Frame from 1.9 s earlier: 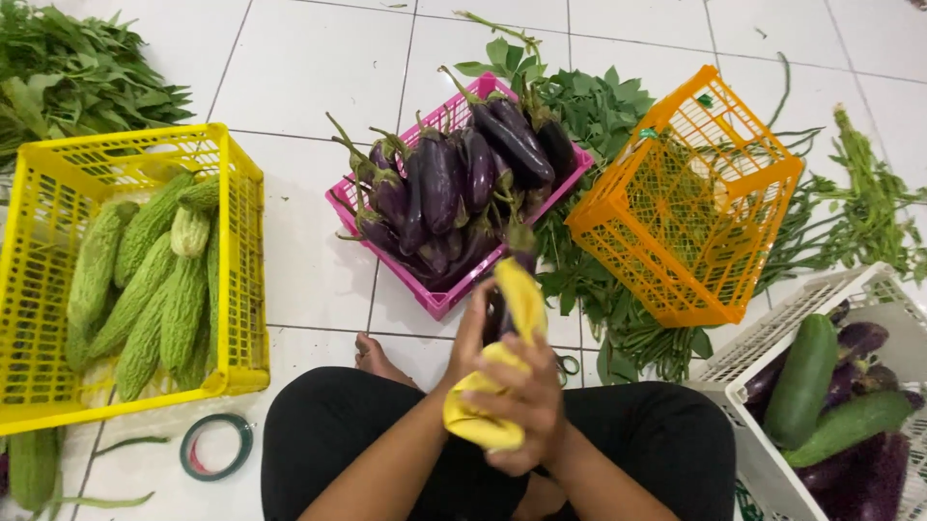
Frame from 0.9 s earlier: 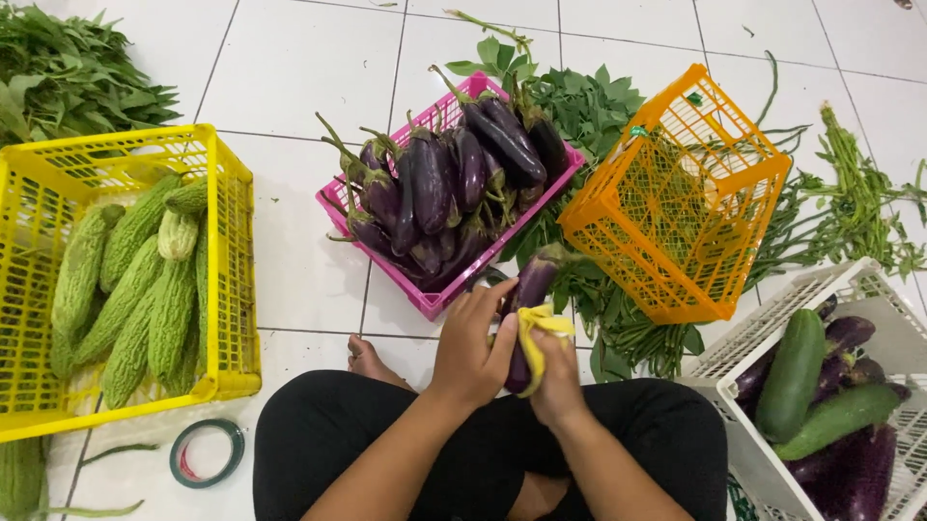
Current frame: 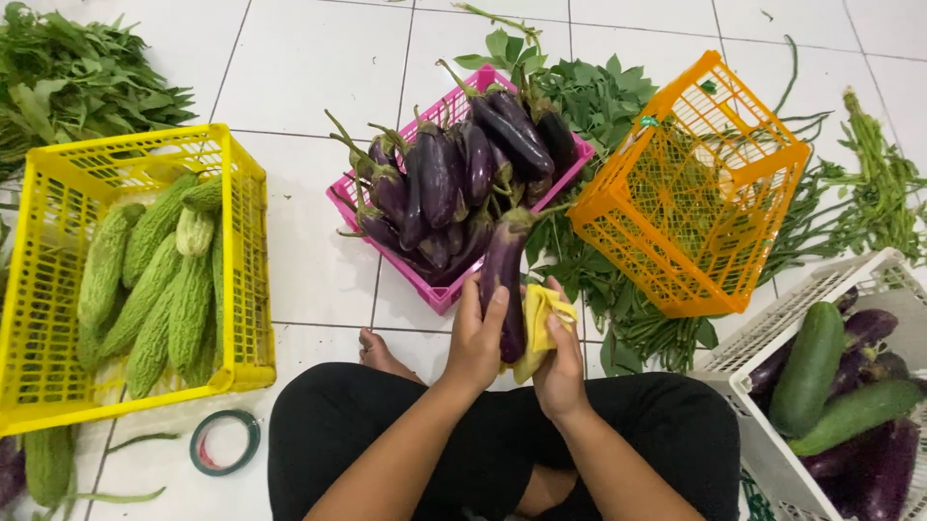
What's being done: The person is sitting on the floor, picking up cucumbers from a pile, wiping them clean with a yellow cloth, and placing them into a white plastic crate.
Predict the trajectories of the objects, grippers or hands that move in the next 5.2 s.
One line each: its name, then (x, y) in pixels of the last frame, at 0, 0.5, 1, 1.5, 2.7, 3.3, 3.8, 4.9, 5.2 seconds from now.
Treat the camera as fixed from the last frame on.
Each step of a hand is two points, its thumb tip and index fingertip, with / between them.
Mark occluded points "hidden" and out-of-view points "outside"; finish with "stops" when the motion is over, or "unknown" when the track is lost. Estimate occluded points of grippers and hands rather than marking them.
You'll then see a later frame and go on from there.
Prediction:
yellow cloth: (542, 321) (531, 335) (593, 306) (579, 336) (593, 323) (581, 307) (515, 343) (570, 327) (496, 357)
long purple eggplant: (504, 287) (516, 288) (559, 334) (556, 311) (555, 334) (565, 377) (512, 277) (550, 349) (487, 284)
left hand: (505, 293)/(508, 278) (508, 304)/(517, 284) (553, 340)/(549, 305) (530, 317)/(543, 292) (555, 344)/(547, 308) (556, 359)/(557, 322) (526, 336)/(529, 306) (545, 343)/(550, 310) (484, 308)/(484, 282)
right hand: (557, 315)/(551, 278) (529, 355)/(550, 305) (602, 314)/(568, 301) (569, 333)/(545, 322) (609, 353)/(593, 268) (559, 329)/(564, 291) (478, 413)/(460, 388) (581, 336)/(574, 295) (507, 363)/(518, 307)

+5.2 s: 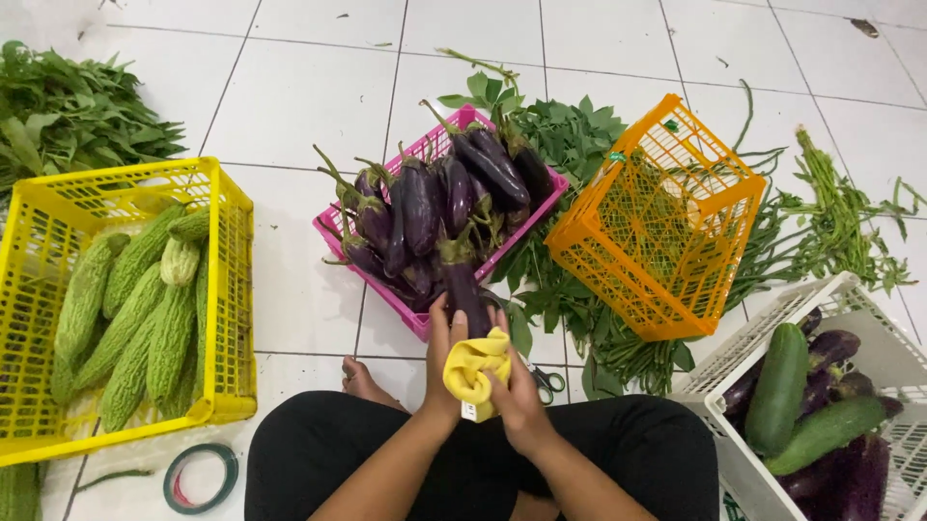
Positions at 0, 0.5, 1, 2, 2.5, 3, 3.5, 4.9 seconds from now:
yellow cloth: (477, 368) (531, 335) (565, 314) (517, 329) (538, 321) (498, 308) (484, 333) outside
long purple eggplant: (465, 297) (519, 364) (535, 352) (515, 303) (511, 333) (476, 287) (442, 117) (450, 184)
left hand: (462, 320)/(463, 295) (508, 360)/(512, 316) (532, 342)/(534, 318) (515, 328)/(502, 290) (504, 322)/(511, 303) (491, 316)/(469, 278) (473, 136)/(448, 97) (586, 483)/(541, 495)
right hand: (487, 373)/(496, 318) (552, 338)/(552, 303) (574, 314)/(579, 277) (537, 330)/(524, 311) (537, 314)/(519, 311) (508, 302)/(514, 287) (491, 321)/(493, 299) (774, 382)/(819, 382)

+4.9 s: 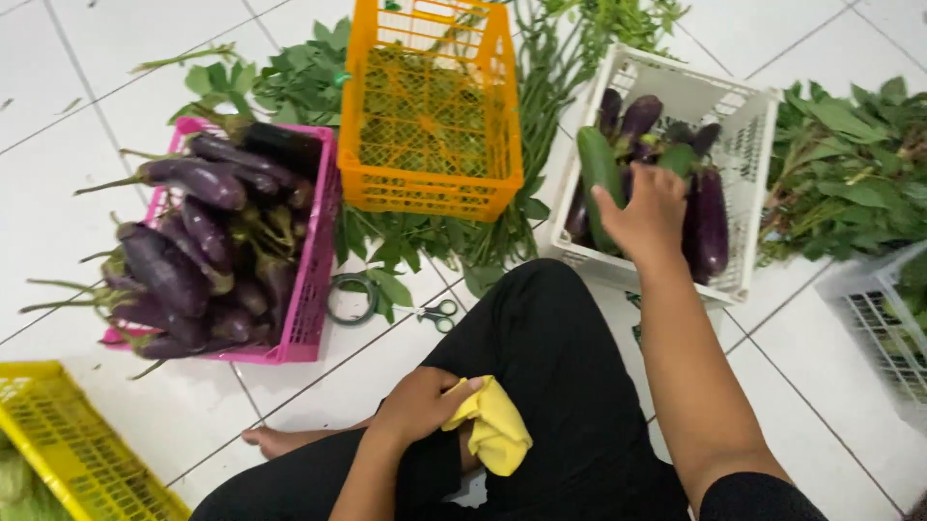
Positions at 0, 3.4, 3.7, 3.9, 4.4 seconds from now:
yellow cloth: (492, 424) hidden (481, 421) (525, 427) (466, 397)
green cucumber: hidden outside (772, 274) (563, 313) (390, 346)
right hand: (595, 195)/(631, 171) (913, 333)/outside (765, 309)/(799, 291) (580, 351)/(582, 310) (450, 423)/(454, 354)

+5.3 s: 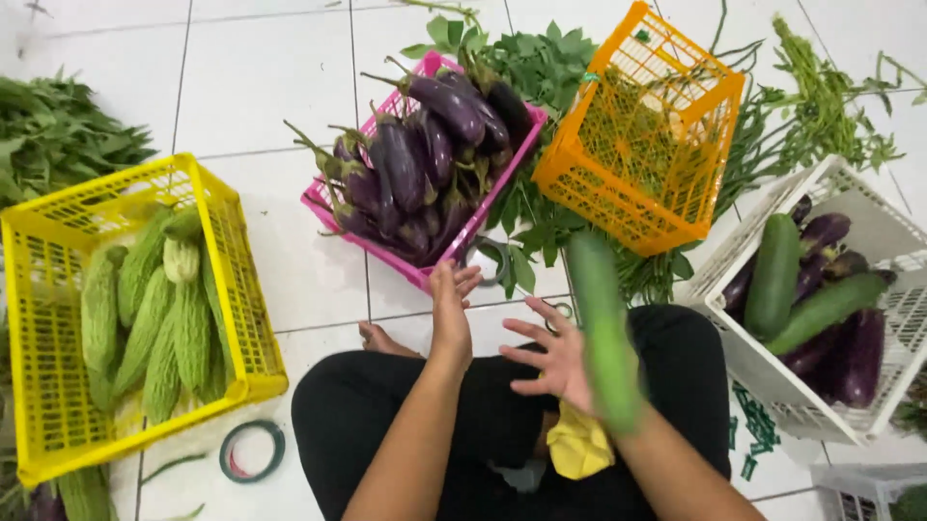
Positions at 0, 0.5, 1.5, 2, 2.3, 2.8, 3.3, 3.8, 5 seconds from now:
yellow cloth: (578, 441) (578, 441) (522, 278) (546, 292) (541, 291) (593, 289) (518, 363) (531, 300) (539, 283)
green cucumber: (604, 330) (539, 302) (523, 328) (524, 315) (514, 320) (542, 314) (482, 293) hidden (526, 324)
left hand: (439, 264)/(452, 258) (459, 262)/(500, 264) (523, 313)/(507, 273) (517, 330)/(503, 272) (498, 319)/(504, 294) (546, 346)/(520, 289) (476, 296)/(462, 258) (522, 320)/(524, 316) (503, 308)/(524, 317)
right hand: (599, 323)/(531, 297) (543, 296)/(536, 284) (524, 272)/(533, 248) (546, 288)/(537, 268) (534, 281)/(529, 268) (591, 252)/(569, 252) (505, 334)/(494, 319) (575, 287)/(538, 271) (562, 300)/(553, 281)

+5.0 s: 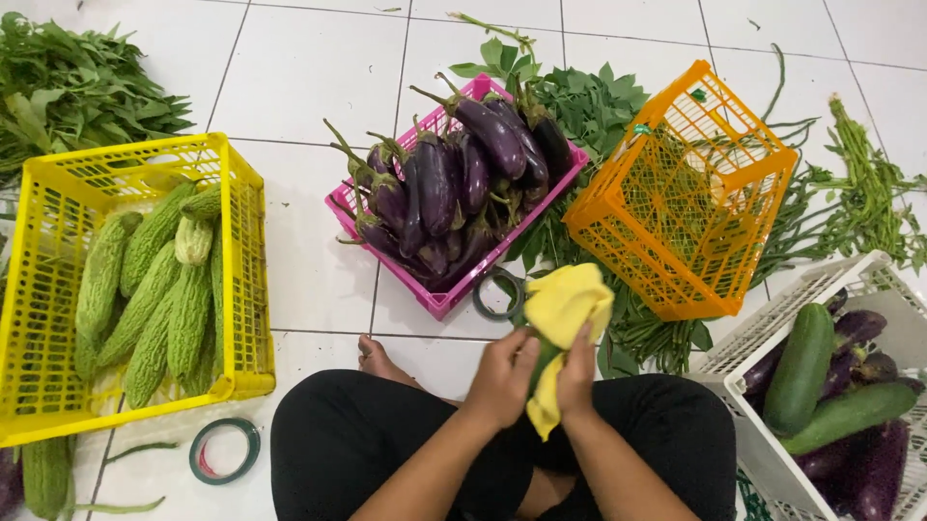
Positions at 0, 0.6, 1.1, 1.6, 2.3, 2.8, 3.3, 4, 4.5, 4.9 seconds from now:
yellow cloth: (565, 316) (565, 317) (603, 340) (548, 309) (547, 353) (544, 361) (549, 346) (577, 347) (591, 344) (619, 368)
green cucumber: (545, 355) (559, 367) (555, 401) (532, 360) (526, 402) (519, 357) (512, 315) (554, 338) (561, 368) (573, 389)
left hand: (528, 338)/(547, 349) (548, 360)/(544, 391) (525, 335)/(567, 411) (499, 328)/(531, 362) (511, 344)/(533, 386) (522, 366)/(519, 388) (516, 350)/(524, 327) (566, 368)/(541, 304) (564, 401)/(559, 343) (573, 424)/(562, 423)
right hand: (583, 334)/(574, 314) (608, 319)/(580, 302) (617, 332)/(582, 317) (597, 326)/(568, 289) (545, 315)/(559, 316) (538, 314)/(545, 318) (567, 303)/(547, 307) (601, 314)/(585, 288) (608, 299)/(579, 308) (614, 323)/(610, 337)

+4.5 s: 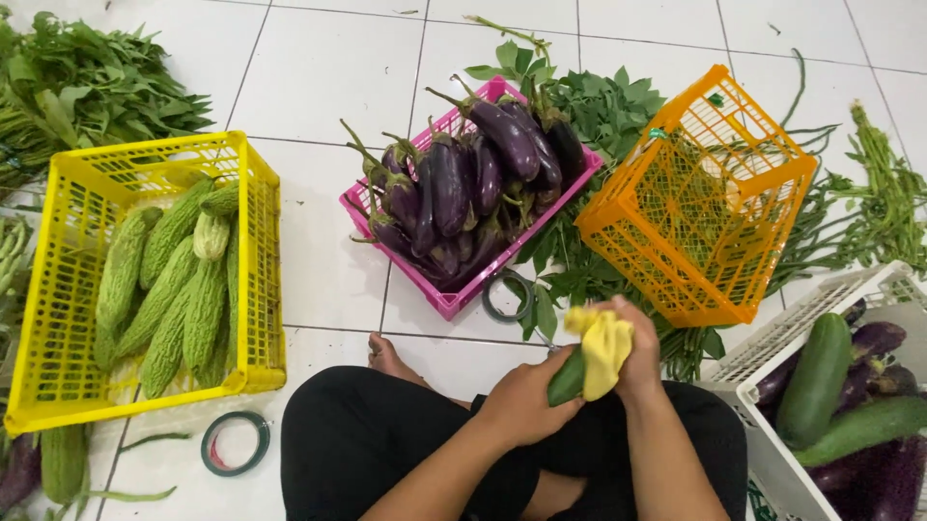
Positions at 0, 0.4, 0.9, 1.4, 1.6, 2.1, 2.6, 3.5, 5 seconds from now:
yellow cloth: (603, 350) (633, 375) (602, 372) (594, 348) (573, 346) (574, 347) (522, 396) (550, 384) (605, 339)
green cucumber: (572, 373) (585, 395) (566, 387) (553, 373) (540, 374) (546, 365) (477, 372) (544, 361) (566, 376)
left hand: (575, 407)/(571, 348) (584, 430)/(572, 428) (574, 426)/(569, 400) (516, 337)/(539, 371) (556, 367)/(535, 365) (530, 363)/(512, 333) (403, 339)/(461, 324) (523, 338)/(533, 342) (566, 406)/(565, 363)
right hand: (621, 305)/(592, 313) (628, 330)/(624, 344) (607, 333)/(615, 337) (620, 298)/(604, 313) (595, 306)/(589, 310) (595, 308)/(572, 313) (526, 357)/(508, 361) (567, 333)/(552, 320) (619, 323)/(618, 302)

